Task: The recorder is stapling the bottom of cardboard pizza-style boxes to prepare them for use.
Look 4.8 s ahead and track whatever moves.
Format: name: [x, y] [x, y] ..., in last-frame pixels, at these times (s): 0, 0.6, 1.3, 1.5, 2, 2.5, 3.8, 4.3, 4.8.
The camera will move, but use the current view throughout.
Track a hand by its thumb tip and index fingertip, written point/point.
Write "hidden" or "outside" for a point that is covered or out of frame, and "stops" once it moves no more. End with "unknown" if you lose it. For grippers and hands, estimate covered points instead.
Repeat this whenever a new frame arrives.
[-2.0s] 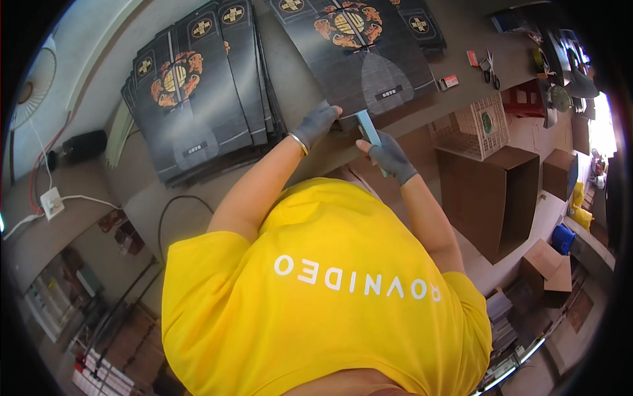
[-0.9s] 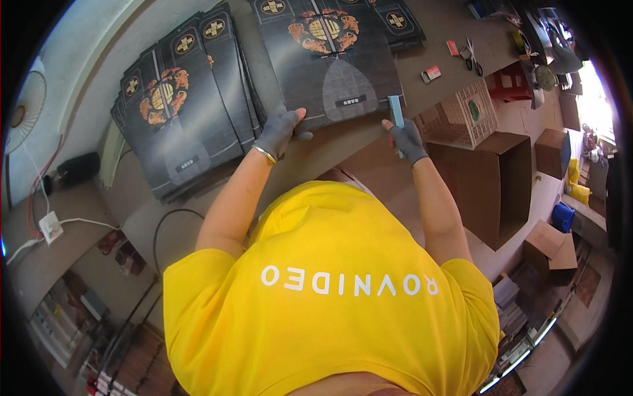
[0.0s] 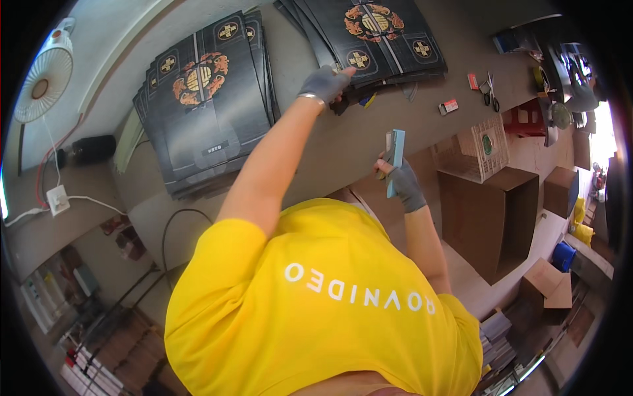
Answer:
light blue stapler: [396, 155] [370, 157] [410, 146] [417, 148] [393, 156] [422, 169] [400, 146] [409, 144] [401, 159]
black printed cardboard sheet: [374, 24] [362, 64] [369, 67] [369, 66] [363, 64] [358, 64] [363, 68] [357, 67] [214, 93]
left hand: [354, 75]/[340, 85] [347, 136]/[350, 141] [328, 123]/[331, 118] [325, 123]/[329, 119] [356, 131]/[358, 132] [300, 38]/[280, 18] [331, 117]/[336, 122] [322, 117]/[320, 111] [185, 150]/[176, 140]
right hand: [380, 162]/[379, 157] [358, 165]/[356, 160] [398, 146]/[398, 149] [405, 148]/[406, 154] [378, 155]/[380, 162] [407, 172]/[406, 170] [386, 147]/[384, 149] [395, 145]/[400, 157] [389, 163]/[387, 165]

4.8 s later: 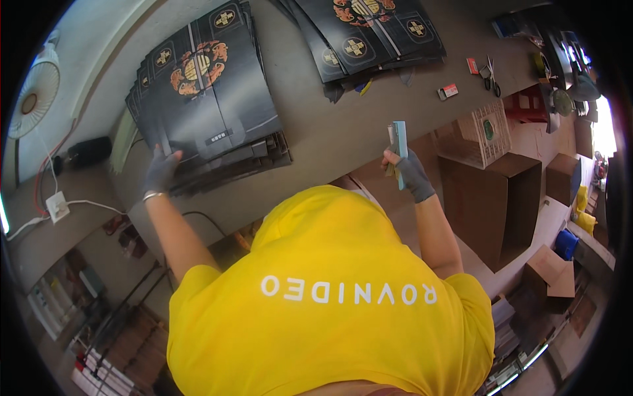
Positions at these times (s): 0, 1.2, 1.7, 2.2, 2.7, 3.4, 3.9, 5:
light blue stapler: [400, 148] [360, 145] [356, 143] [415, 156] [391, 136] [392, 141] [417, 152] [377, 136]
black printed cardboard sheet: [366, 14] [346, 49] [349, 48] [345, 35] [352, 39] [357, 43] [365, 35] [365, 49]
left hand: [179, 148]/[170, 138] [327, 113]/[331, 115] [333, 116]/[337, 112] [344, 106]/[328, 86] [380, 108]/[378, 114] [382, 109]/[389, 125] [282, 24]/[267, 10] [352, 111]/[351, 105]
right hand: [387, 151]/[386, 153] [348, 154]/[346, 150] [344, 152]/[352, 161] [400, 158]/[399, 160] [377, 138]/[377, 133] [379, 144]/[378, 151] [404, 153]/[402, 150] [367, 141]/[372, 148]

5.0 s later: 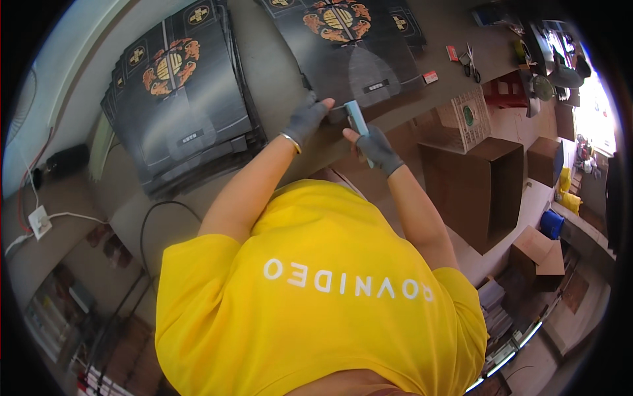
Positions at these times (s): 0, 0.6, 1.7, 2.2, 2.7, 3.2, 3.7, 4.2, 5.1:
light blue stapler: [358, 125] [396, 109] [377, 145] [350, 136] [344, 133] [396, 113] [371, 155] [408, 147] [354, 136]
black printed cardboard sheet: [345, 38] [333, 39] [175, 95] stops
black printed cardboard sheet: [402, 20] [402, 20] outside [331, 37] [335, 42] [329, 39] [348, 41] [333, 12] [343, 42]
left hand: [332, 100]/[331, 94] [300, 96]/[304, 88] [324, 50]/[272, 40] [319, 102]/[320, 108] [327, 108]/[329, 109] [299, 96]/[304, 94] [285, 88]/[279, 75] [333, 62]/[332, 68] [327, 111]/[327, 114]
right hand: [349, 130]/[354, 137] [382, 114]/[389, 123] [363, 152]/[366, 150] [339, 145]/[337, 143] [333, 143]/[339, 148] [382, 114]/[385, 122] [363, 162]/[363, 163] [392, 149]/[394, 147] [346, 143]/[346, 136]

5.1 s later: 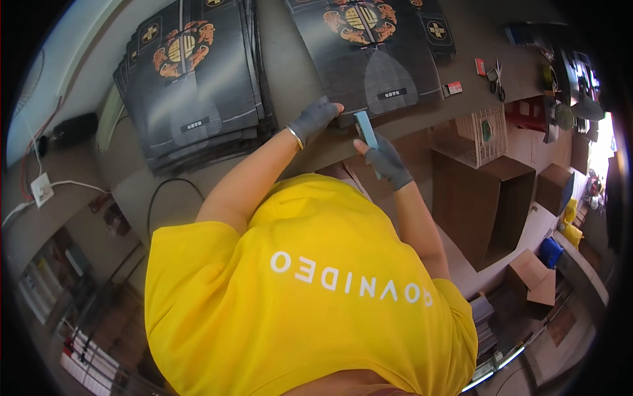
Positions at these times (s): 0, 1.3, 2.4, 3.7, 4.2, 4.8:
light blue stapler: [367, 136] [403, 122] [397, 160] [411, 123] [407, 122] [414, 148]
black printed cardboard sheet: [367, 38] [349, 31] [192, 68] stops
black printed cardboard sheet: [434, 26] [434, 26] outside [362, 36] [370, 34] [322, 31]
left hand: [342, 107]/[342, 109] [304, 91]/[302, 78] [335, 37]/[292, 21] [325, 96]/[329, 86] [327, 99]/[326, 83] outside
right hand: [357, 142]/[358, 134] [386, 125]/[390, 134] [382, 163]/[382, 161] [391, 123]/[391, 121] [390, 125]/[395, 134] [400, 152]/[398, 151]

